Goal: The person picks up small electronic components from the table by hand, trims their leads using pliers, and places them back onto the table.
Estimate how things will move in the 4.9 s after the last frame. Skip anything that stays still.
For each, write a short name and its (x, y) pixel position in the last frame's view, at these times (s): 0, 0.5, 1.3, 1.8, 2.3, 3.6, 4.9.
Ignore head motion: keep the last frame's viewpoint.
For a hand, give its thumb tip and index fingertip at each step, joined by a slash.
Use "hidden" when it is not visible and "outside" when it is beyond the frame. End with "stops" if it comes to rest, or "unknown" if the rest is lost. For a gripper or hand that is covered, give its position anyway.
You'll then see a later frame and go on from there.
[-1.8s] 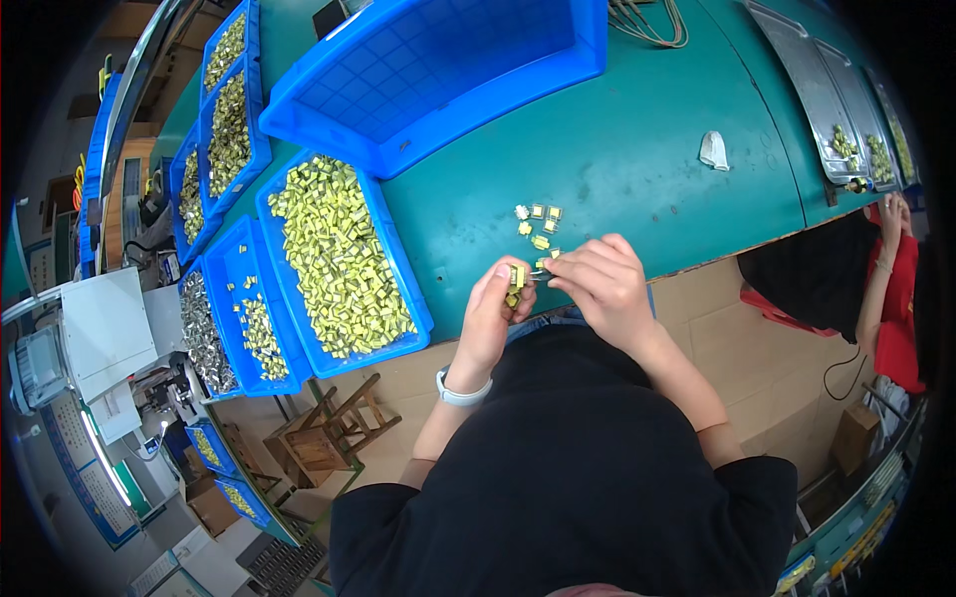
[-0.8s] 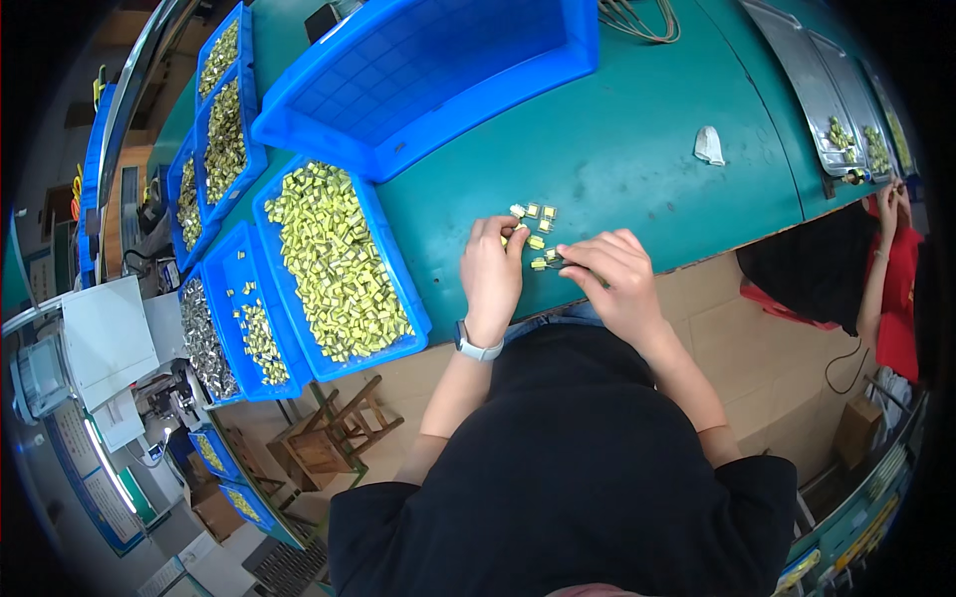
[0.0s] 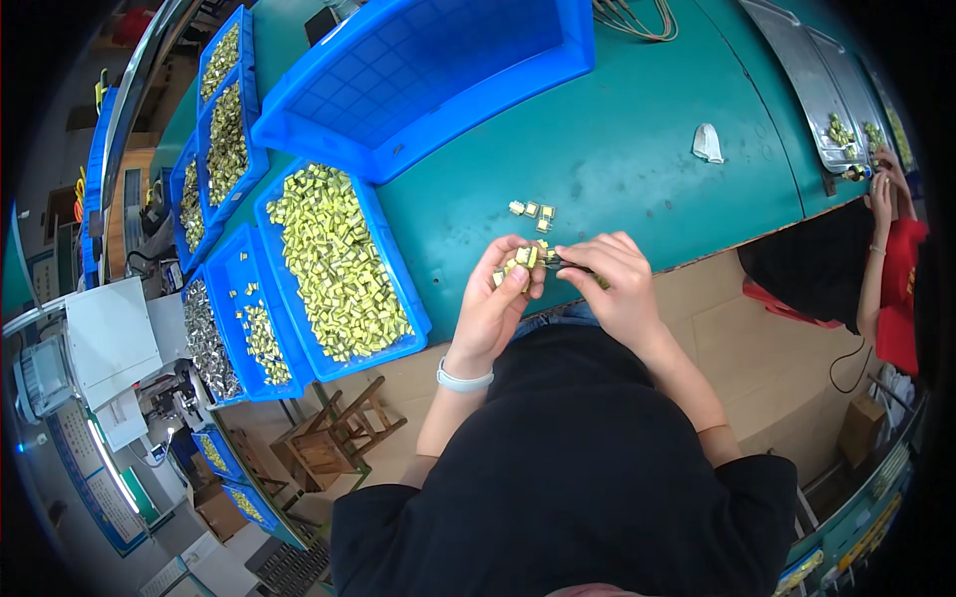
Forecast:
small black snips with yellow-green grip: (571, 266) (569, 268) (565, 272) (554, 280) (553, 279) (607, 261) (575, 268)
handful of yellow components: (500, 276) (508, 280) (524, 293) (526, 301) (525, 301) (485, 271) (512, 282)
small yellow transformer 1: (526, 257) (532, 264) (524, 270) (527, 278) (524, 278) hidden hidden
left hand: (521, 265)/(526, 240) (527, 278)/(525, 247) (498, 257)/(537, 264) (503, 258)/(540, 277) (502, 260)/(535, 280) (510, 254)/(515, 255) (501, 252)/(518, 242)
right hand: (564, 273)/(563, 253) (562, 277)/(563, 256) (562, 280)/(565, 262) (559, 284)/(557, 268) (559, 283)/(558, 269) (593, 267)/(593, 248) (562, 277)/(563, 255)

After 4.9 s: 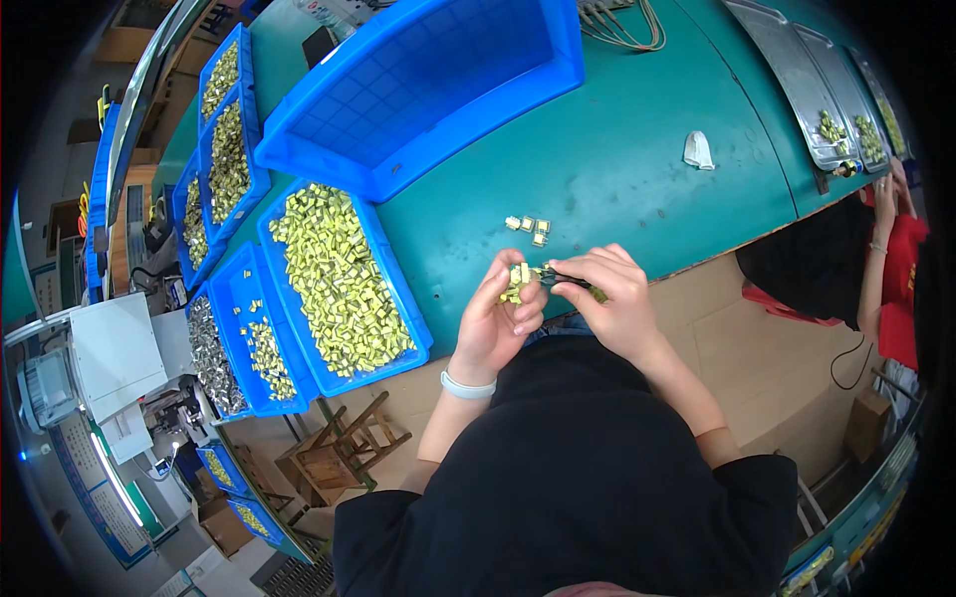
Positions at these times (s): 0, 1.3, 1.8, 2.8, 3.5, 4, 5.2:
small black snips with yellow-green grip: (571, 281) (576, 287) (566, 290) (566, 299) (599, 273) (593, 278) (550, 292)
handful of yellow components: (509, 296) (502, 297) (521, 321) (524, 323) hidden hidden hidden
small yellow transformer 2: (520, 275) (530, 280) (534, 297) (535, 302) hidden hidden hidden
small yellow transformer 3: (528, 270) (528, 270) (528, 270) (528, 270) (528, 270) (530, 272) (500, 303)
left hand: (498, 267)/(514, 257) (513, 280)/(536, 271) (513, 283)/(543, 302) (515, 282)/(544, 310) (444, 270)/(420, 244) (539, 283)/(533, 263) (497, 288)/(524, 286)
right hand: (558, 289)/(558, 268) (561, 294)/(562, 275) (564, 296)/(562, 278) (566, 303)/(563, 290) (588, 280)/(586, 260) (581, 285)/(581, 265) (554, 300)/(549, 281)

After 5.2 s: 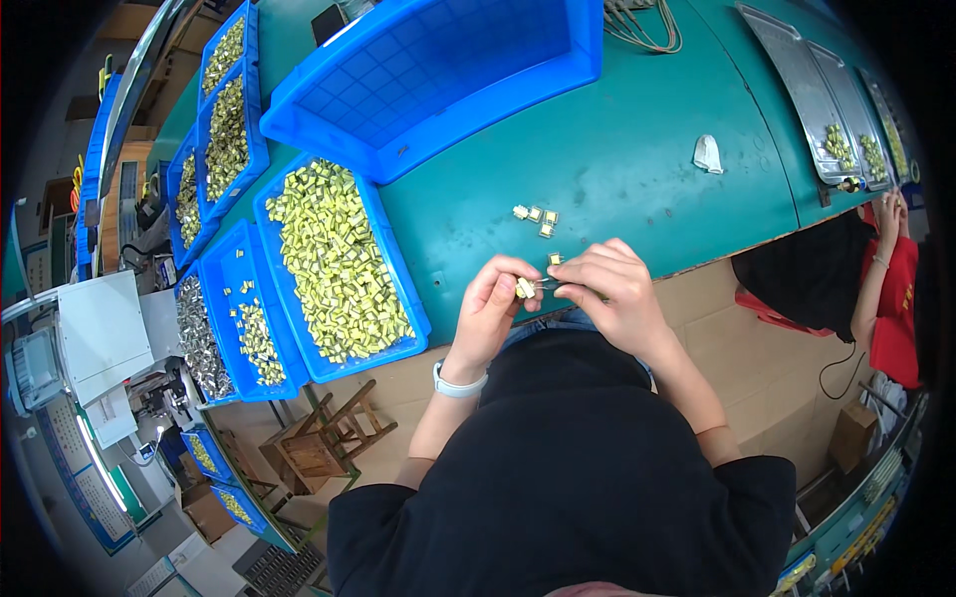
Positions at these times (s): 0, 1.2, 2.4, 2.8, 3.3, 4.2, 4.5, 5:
small black snips with yellow-green grip: (557, 284) (626, 286) (646, 433) (601, 282) (557, 285) (560, 287) (558, 292) (583, 277)
small yellow transformer 3: (526, 288) hidden hidden (508, 283) (501, 289) hidden hidden hidden
small yellow transformer 4: (554, 258) (554, 258) (546, 263) (528, 270) (520, 281) (511, 284) (517, 293) (503, 270)
left hand: (504, 277)/(531, 277) (554, 278)/(548, 253) (544, 273)/(539, 252) (530, 285)/(525, 256) (529, 301)/(516, 266) (491, 287)/(506, 273) (489, 286)/(511, 281) (475, 245)/(508, 253)
right hand: (561, 293)/(558, 273) (629, 281)/(619, 268) (813, 484)/(793, 492) (597, 314)/(585, 284) (556, 291)/(551, 270) (555, 297)/(552, 275) (552, 303)/(550, 281) (565, 288)/(561, 266)

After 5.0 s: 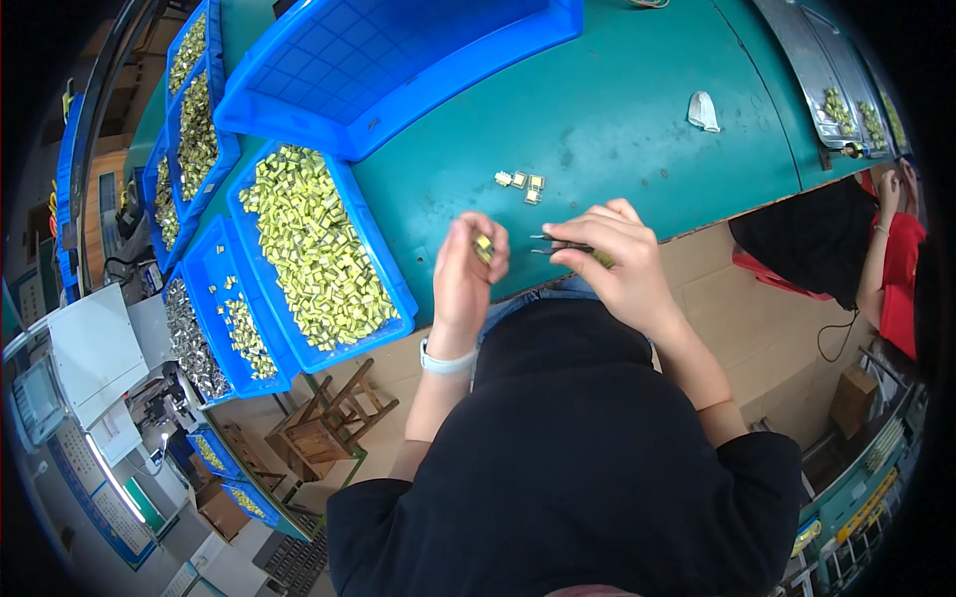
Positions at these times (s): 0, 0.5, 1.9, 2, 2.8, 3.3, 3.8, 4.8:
small black snips with yellow-green grip: (574, 246) (589, 242) (547, 243) (547, 244) (563, 256) (564, 257) (610, 228) (595, 237)
small yellow transformer 5: (502, 178) (503, 181) (511, 245) (511, 247) (505, 262) (506, 259) (503, 217) (505, 226)
small yellow transformer 6: (532, 196) (532, 196) (532, 196) (532, 196) (532, 196) (532, 196) (530, 196) (533, 215)
left hand: (455, 218)/(492, 224) (500, 188)/(495, 176) (517, 258)/(527, 223) (516, 261)/(526, 223) (477, 245)/(504, 245) (477, 235)/(506, 245) (519, 203)/(519, 185) (525, 215)/(529, 200)
right hand: (555, 260)/(549, 236) (574, 252)/(571, 227) (550, 255)/(551, 235) (550, 255)/(551, 237) (550, 264)/(544, 241) (551, 269)/(545, 248) (593, 238)/(592, 212) (584, 243)/(584, 221)

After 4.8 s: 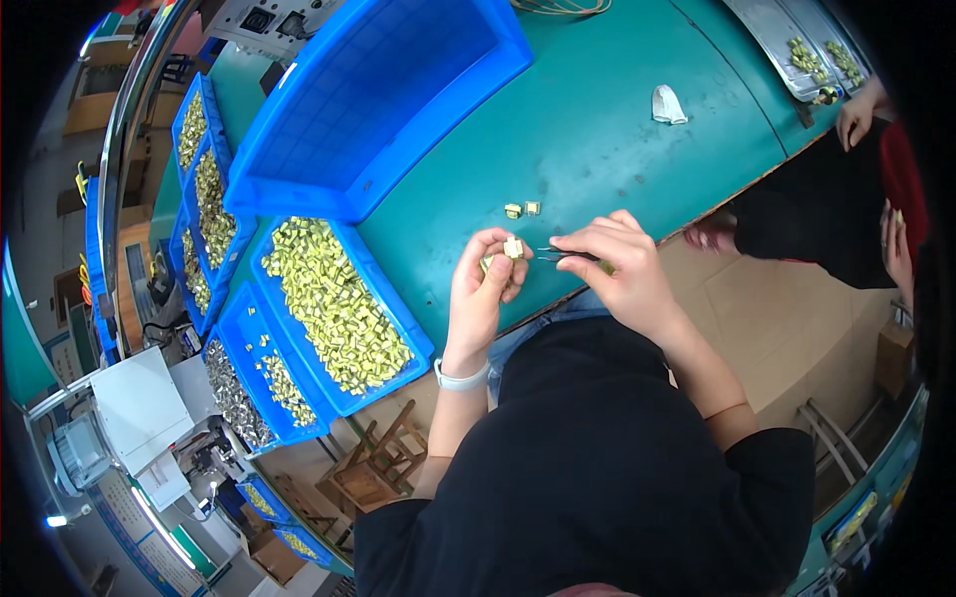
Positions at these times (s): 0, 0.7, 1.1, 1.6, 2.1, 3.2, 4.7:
small black snips with yellow-green grip: (574, 257) (546, 268) (541, 270) (534, 278) (519, 288) (580, 248) (539, 273)
small yellow transformer 6: (514, 248) (512, 269) (512, 273) (490, 286) (496, 293) hidden hidden
small yellow transformer 7: (512, 210) (512, 210) (512, 210) (512, 210) (512, 210) (514, 250) (508, 271)
left hand: (506, 249)/(512, 233) (501, 274)/(508, 252) (496, 279)/(506, 256) (464, 264)/(490, 270) (479, 262)/(501, 279) (512, 258)/(515, 230) (506, 283)/(500, 256)
right hand: (564, 265)/(560, 244) (546, 275)/(544, 259) (544, 276)/(541, 260) (533, 286)/(529, 268) (526, 292)/(519, 274) (566, 258)/(559, 237) (521, 264)/(522, 262)

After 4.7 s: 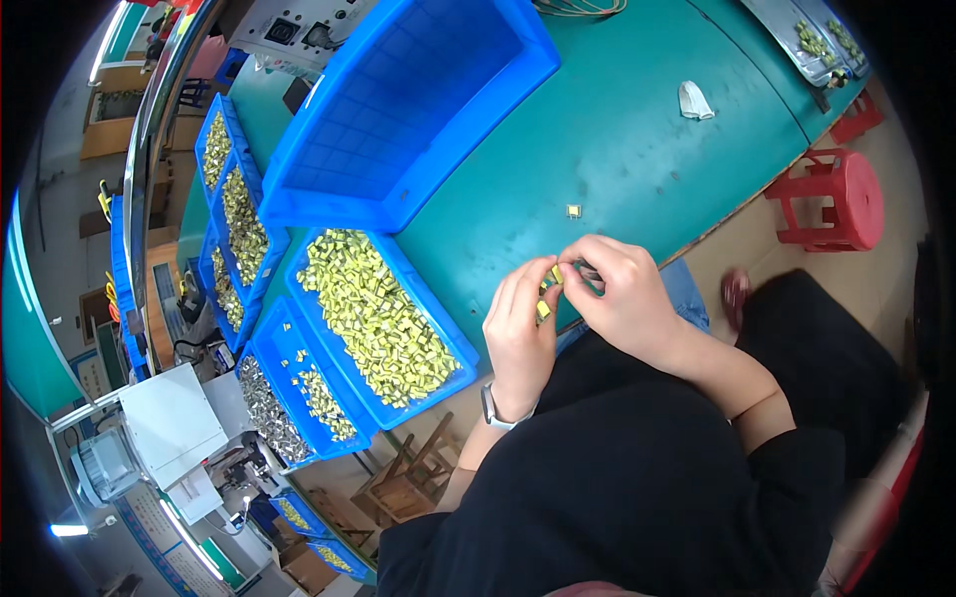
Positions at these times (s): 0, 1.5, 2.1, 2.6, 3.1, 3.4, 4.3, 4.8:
small black snips with yellow-green grip: (587, 275) (544, 266) (543, 279) (546, 280) (546, 281) (554, 278) (568, 296) (591, 267)
small yellow transformer 7: (556, 275) (511, 276) (511, 282) (513, 286) (515, 285) (508, 288) (513, 317) (518, 278)
left hand: (553, 287)/(548, 260) (509, 287)/(506, 261) (516, 295)/(502, 266) (517, 299)/(506, 272) (520, 299)/(507, 272) (499, 298)/(502, 276) (487, 305)/(500, 303) (485, 276)/(514, 261)
right hand: (568, 267)/(570, 265) (537, 277)/(528, 254) (545, 287)/(542, 270) (549, 289)/(544, 272) (550, 288)/(546, 271) (552, 289)/(546, 271) (554, 315)/(539, 296) (580, 282)/(567, 261)

